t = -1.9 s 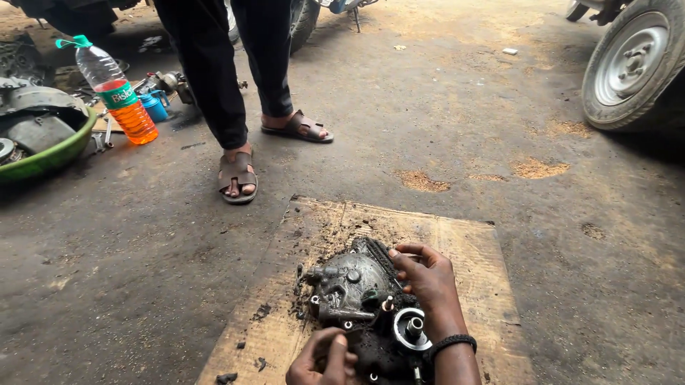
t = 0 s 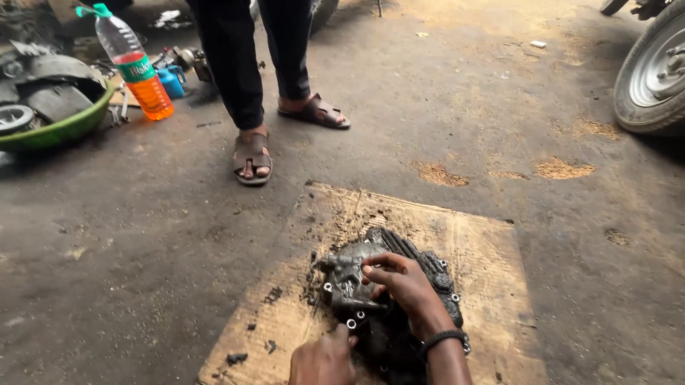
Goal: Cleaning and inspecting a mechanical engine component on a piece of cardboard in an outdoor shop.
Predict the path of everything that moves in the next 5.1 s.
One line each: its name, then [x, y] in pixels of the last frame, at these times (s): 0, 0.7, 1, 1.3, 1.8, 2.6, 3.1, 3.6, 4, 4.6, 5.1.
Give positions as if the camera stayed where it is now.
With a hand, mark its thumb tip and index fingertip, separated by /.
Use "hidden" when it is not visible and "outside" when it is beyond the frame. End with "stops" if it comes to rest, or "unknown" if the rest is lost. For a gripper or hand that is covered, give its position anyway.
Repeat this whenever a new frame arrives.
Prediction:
thin metal scraper blade: [352, 335] hidden hidden hidden hidden [366, 335] [367, 337] [367, 338] [368, 339] [362, 343] hidden
left hand: [355, 346]/[345, 345] [364, 350]/[353, 350] [360, 352]/[356, 362] [361, 354]/[353, 356] [373, 371]/[367, 359] [359, 350]/[355, 361] [358, 364]/[358, 372] [367, 354]/[360, 358] [358, 357]/[351, 361] [354, 359]/[348, 358] [340, 348]/[342, 345]
right hand: [366, 275]/[364, 269] [373, 268]/[372, 263] [375, 267]/[372, 262] [377, 267]/[374, 263] [382, 264]/[377, 261] stops

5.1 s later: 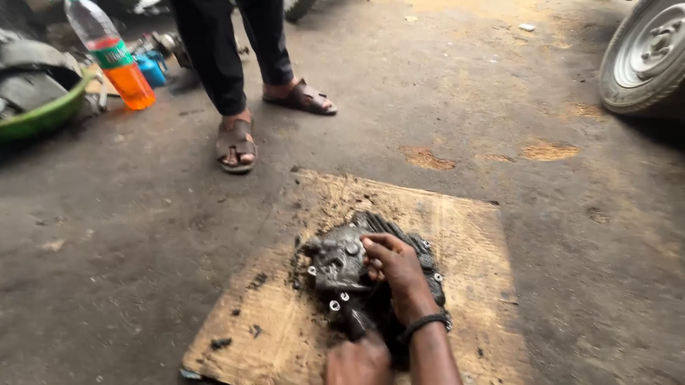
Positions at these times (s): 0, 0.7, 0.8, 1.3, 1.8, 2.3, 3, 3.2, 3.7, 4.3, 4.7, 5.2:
thin metal scraper blade: hidden hidden hidden [372, 334] hidden hidden hidden hidden [376, 329] [377, 331] [366, 322] [353, 311]
left hand: [326, 327]/[328, 324] [348, 327]/[346, 336] [361, 331]/[358, 340] [386, 347]/[376, 345] [365, 337]/[368, 337] [382, 337]/[383, 349] [377, 340]/[379, 372] [367, 337]/[372, 365] [376, 325]/[371, 342] [365, 336]/[370, 335] [352, 328]/[350, 330] [354, 314]/[350, 328]
right hand: [367, 242]/[362, 240] [367, 239]/[360, 240] [367, 238]/[360, 239] [373, 239]/[364, 240] [377, 237]/[367, 237] [385, 232]/[370, 229] [390, 248]/[382, 235] [391, 271]/[388, 254] [388, 280]/[387, 270] stops

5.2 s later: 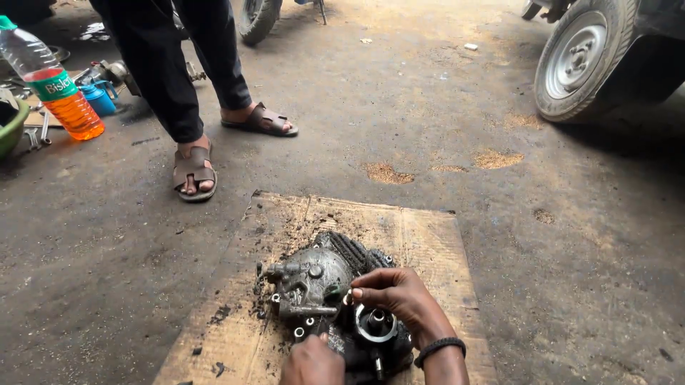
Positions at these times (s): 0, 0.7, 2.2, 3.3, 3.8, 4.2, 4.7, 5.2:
thin metal scraper blade: [324, 332] [340, 332] [340, 323] [339, 318] [337, 318] [336, 319] [342, 315] [352, 320]
left hand: [325, 335]/[323, 351] [345, 328]/[359, 347] [346, 325]/[354, 347] [343, 324]/[346, 351] [336, 328]/[335, 350] [341, 323]/[351, 345] [345, 321]/[364, 340] [345, 321]/[366, 338]
right hand: [357, 291]/[355, 283] [360, 293]/[358, 284] [360, 294]/[358, 284] [395, 262]/[395, 256] [356, 292]/[352, 287] [357, 288]/[355, 287] [358, 287]/[357, 285] [362, 293]/[360, 292]

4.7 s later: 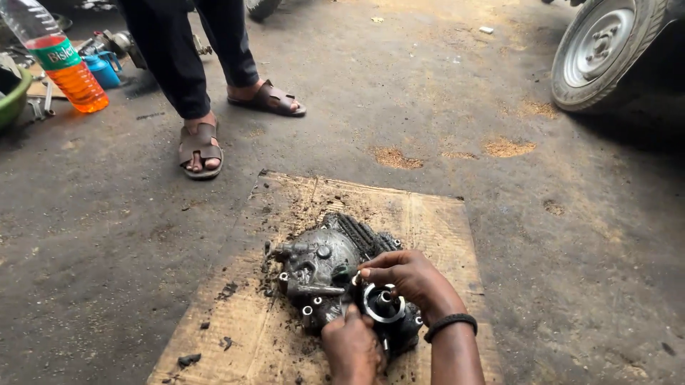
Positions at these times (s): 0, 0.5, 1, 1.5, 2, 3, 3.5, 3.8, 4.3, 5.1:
thin metal scraper blade: [348, 303] [358, 307] [351, 303] [347, 327] [348, 317] hidden hidden hidden hidden hidden
left hand: [351, 308]/[369, 327] [351, 308]/[371, 325] [353, 308]/[370, 319] [343, 328]/[354, 337] [353, 320]/[353, 326] [337, 304]/[333, 309] [327, 312]/[325, 307] [334, 304]/[333, 307] [338, 310]/[333, 311] [331, 324]/[328, 319]

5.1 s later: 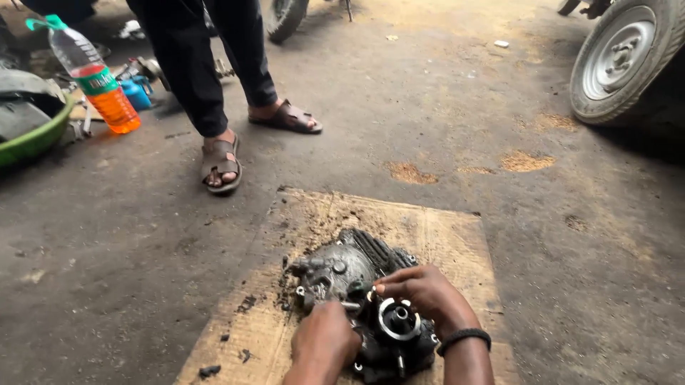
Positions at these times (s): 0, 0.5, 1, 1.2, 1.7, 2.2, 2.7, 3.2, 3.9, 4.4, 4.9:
left hand: [342, 330]/[339, 325] [339, 337]/[342, 333] [355, 341]/[353, 348] [347, 339]/[344, 337] [354, 314]/[350, 315] [358, 300]/[359, 306] [357, 306]/[362, 312] [356, 304]/[361, 304] [344, 306]/[342, 313] [348, 292]/[350, 295] [349, 300]/[345, 306]
right hand: [382, 289]/[379, 285] [380, 285]/[377, 283] [375, 287]/[374, 283] [377, 287]/[374, 282] [378, 285]/[376, 283] [381, 287]/[379, 283] [385, 292]/[381, 286] [389, 323]/[390, 300] [413, 255]/[421, 255] [387, 279]/[388, 276] [391, 270]/[392, 273]

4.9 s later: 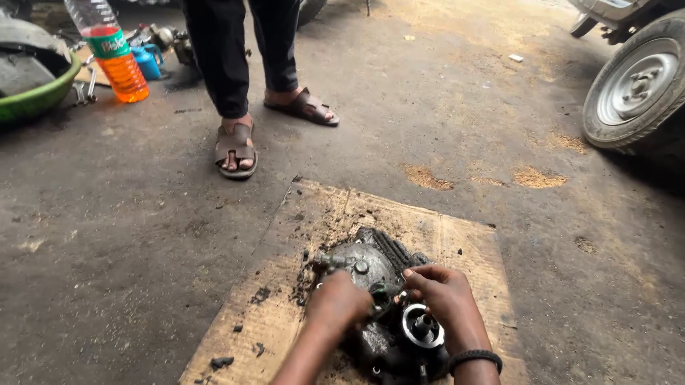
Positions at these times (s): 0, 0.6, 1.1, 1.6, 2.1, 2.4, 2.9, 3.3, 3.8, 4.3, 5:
thin metal scraper blade: hidden hidden hidden hidden hidden hidden [362, 351] [371, 319] [369, 322] [360, 322] [368, 314]
left hand: [362, 301]/[358, 306] [377, 306]/[375, 304] [362, 306]/[368, 312] [363, 305]/[356, 314] [352, 302]/[347, 305] [349, 307]/[345, 310] [362, 341]/[359, 350] [367, 335]/[377, 339] [361, 334]/[369, 338] [355, 334]/[364, 339] [362, 323]/[371, 333]
right hand: [408, 274]/[407, 278] [403, 282]/[406, 276] [434, 270]/[437, 265] [427, 269]/[427, 267] [429, 271]/[427, 272] [422, 268]/[420, 270] [383, 279]/[385, 279] [384, 282]/[388, 293] [389, 288]/[383, 296] [390, 283]/[385, 287] [390, 276]/[385, 280]

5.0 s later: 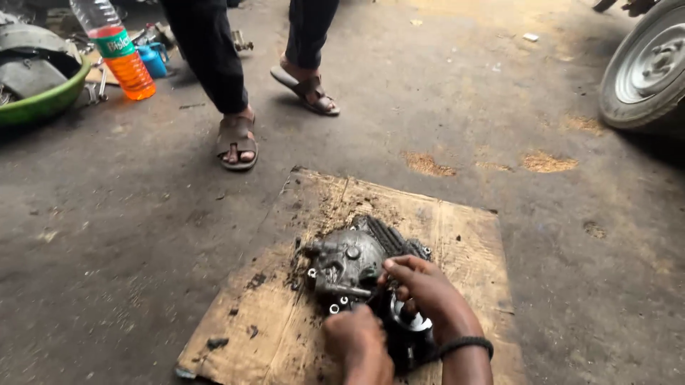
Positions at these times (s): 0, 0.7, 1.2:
thin metal scraper blade: [370, 299] [373, 296] [362, 284]
left hand: [364, 309]/[373, 318] [371, 309]/[377, 310] [343, 281]/[349, 284]

